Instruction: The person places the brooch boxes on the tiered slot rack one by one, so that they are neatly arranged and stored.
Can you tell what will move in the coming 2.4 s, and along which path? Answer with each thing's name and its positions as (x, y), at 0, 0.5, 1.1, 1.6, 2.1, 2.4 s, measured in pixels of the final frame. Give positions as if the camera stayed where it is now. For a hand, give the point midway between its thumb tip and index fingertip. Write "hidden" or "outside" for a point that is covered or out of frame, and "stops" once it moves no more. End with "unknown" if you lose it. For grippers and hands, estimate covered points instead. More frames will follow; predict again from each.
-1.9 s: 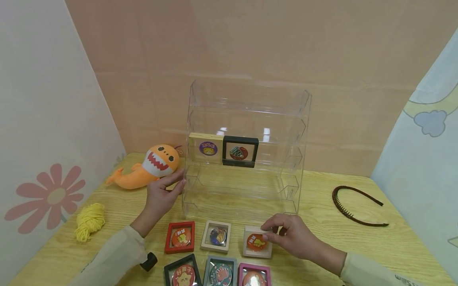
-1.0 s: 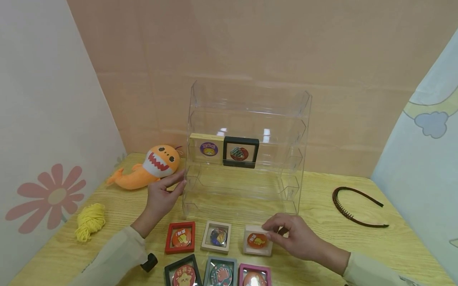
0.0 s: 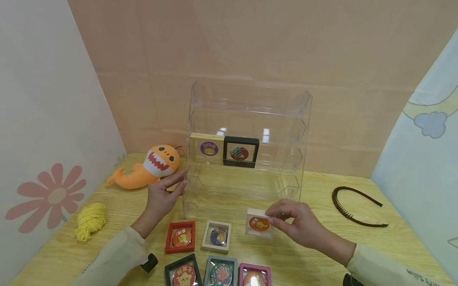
pale pink box with orange brooch: (260, 223) (259, 212) (260, 188) (246, 175) (234, 173) (227, 176)
right hand: (272, 222) (273, 211) (274, 188) (258, 174) (243, 173) (235, 174)

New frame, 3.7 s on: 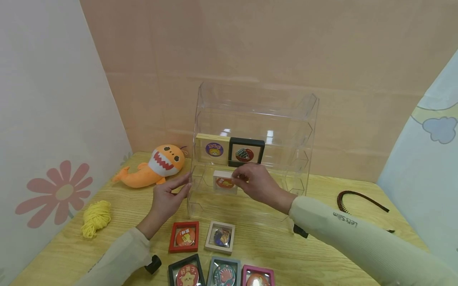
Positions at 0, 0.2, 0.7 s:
pale pink box with orange brooch: (225, 182) (224, 182) (216, 181)

